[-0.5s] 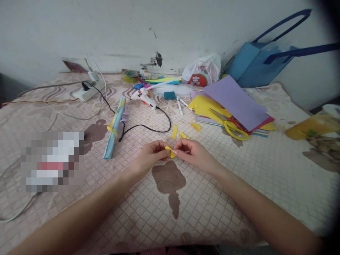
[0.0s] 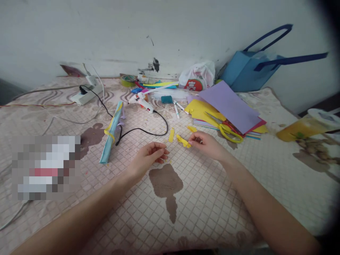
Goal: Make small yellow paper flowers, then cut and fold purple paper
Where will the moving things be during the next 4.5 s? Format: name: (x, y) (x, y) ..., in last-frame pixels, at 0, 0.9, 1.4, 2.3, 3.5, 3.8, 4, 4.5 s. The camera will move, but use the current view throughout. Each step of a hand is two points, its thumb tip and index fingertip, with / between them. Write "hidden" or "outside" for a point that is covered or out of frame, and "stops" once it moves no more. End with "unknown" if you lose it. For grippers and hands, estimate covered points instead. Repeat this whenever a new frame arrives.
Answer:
small folded yellow paper petal: (185, 143) (184, 150) stops
small folded yellow paper petal: (179, 138) (181, 137) (184, 136) (179, 140) (165, 156) (165, 156) (164, 155) (167, 158)
left hand: (165, 149)/(166, 148) (168, 152)/(168, 154) (168, 152)/(168, 154) (167, 154)/(168, 157) (168, 150)/(167, 155) (171, 154)/(170, 153) stops
right hand: (189, 142)/(190, 145) (186, 140)/(187, 142) (188, 142)/(189, 142) (183, 139)/(185, 140) (173, 148)/(174, 153) (172, 153)/(173, 155) (171, 153)/(172, 152) (173, 153)/(172, 152)

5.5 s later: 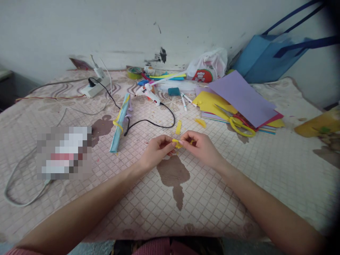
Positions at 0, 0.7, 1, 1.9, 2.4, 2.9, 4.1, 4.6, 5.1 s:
small folded yellow paper petal: (192, 142) (192, 142) (192, 142) (190, 140) (189, 138) (186, 133) (185, 133) (187, 137) (187, 137)
left hand: (178, 144)/(176, 145) (179, 149)/(175, 142) (179, 148)/(175, 143) (176, 144)/(174, 144) (171, 145)/(175, 145) (171, 146)/(174, 147) (172, 144)/(175, 144) (176, 146)/(175, 145) (174, 148)/(177, 148)
right hand: (181, 141)/(183, 145) (185, 142)/(180, 142) (185, 142)/(181, 142) (195, 141)/(193, 141) (195, 137)/(192, 139) (191, 136)/(189, 137) (194, 135)/(189, 135) (191, 135)/(191, 134) (182, 146)/(178, 148)

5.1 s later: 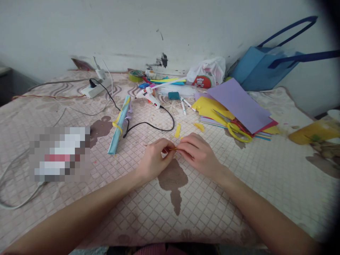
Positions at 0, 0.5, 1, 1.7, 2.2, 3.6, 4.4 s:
small folded yellow paper petal: (186, 137) (187, 134) (188, 131) stops
small folded yellow paper petal: (174, 149) (176, 151) (195, 132) (187, 138) (184, 136) (188, 124) (188, 124)
folded yellow paper triangle: (199, 127) (199, 127) (199, 127) (199, 127) (199, 127) (199, 125) (179, 150)
left hand: (172, 151)/(175, 151) (177, 150)/(176, 151) (177, 147)/(175, 149) (177, 151)/(176, 154) (172, 145)/(171, 148) (177, 144)/(181, 143) (177, 145)/(173, 151)
right hand: (180, 150)/(176, 152) (180, 146)/(181, 151) (198, 132)/(199, 136) (191, 136)/(192, 140) (189, 137)/(189, 140) (200, 129)/(202, 125) (179, 144)/(179, 147)

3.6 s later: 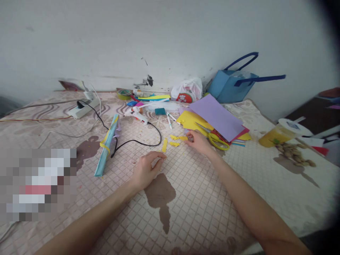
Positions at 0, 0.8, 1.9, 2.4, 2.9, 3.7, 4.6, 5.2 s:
folded yellow paper triangle: (184, 138) (163, 166) (161, 163) (160, 163) (159, 163) (160, 165) stops
left hand: (163, 160)/(167, 158) (163, 161)/(159, 167) (161, 163)/(158, 163) (160, 162)/(158, 162) (159, 162)/(157, 162) (159, 160)/(158, 161) stops
right hand: (185, 141)/(186, 138) (164, 160)/(165, 163) (160, 165)/(164, 162) (162, 163)/(164, 162) (163, 162)/(165, 160) (165, 162)/(162, 162) (162, 163)/(163, 161) (161, 161)/(164, 166)

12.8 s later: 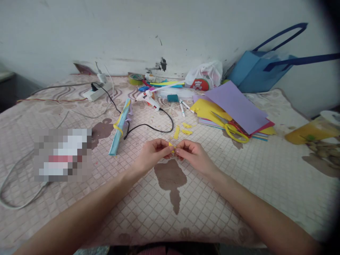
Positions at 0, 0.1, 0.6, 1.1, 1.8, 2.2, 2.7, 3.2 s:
left hand: (175, 147)/(171, 150) (175, 148)/(170, 151) (174, 143)/(171, 145) (172, 144)/(170, 143) (176, 148)/(174, 142) (174, 145)/(174, 144) (175, 148)/(175, 145) (175, 147)/(174, 151)
right hand: (175, 150)/(178, 154) (175, 148)/(176, 153) (180, 149)/(177, 153) (176, 145)/(176, 153) (176, 147)/(177, 153) (179, 150)/(178, 143) (181, 145)/(179, 147) (183, 141)/(181, 146)

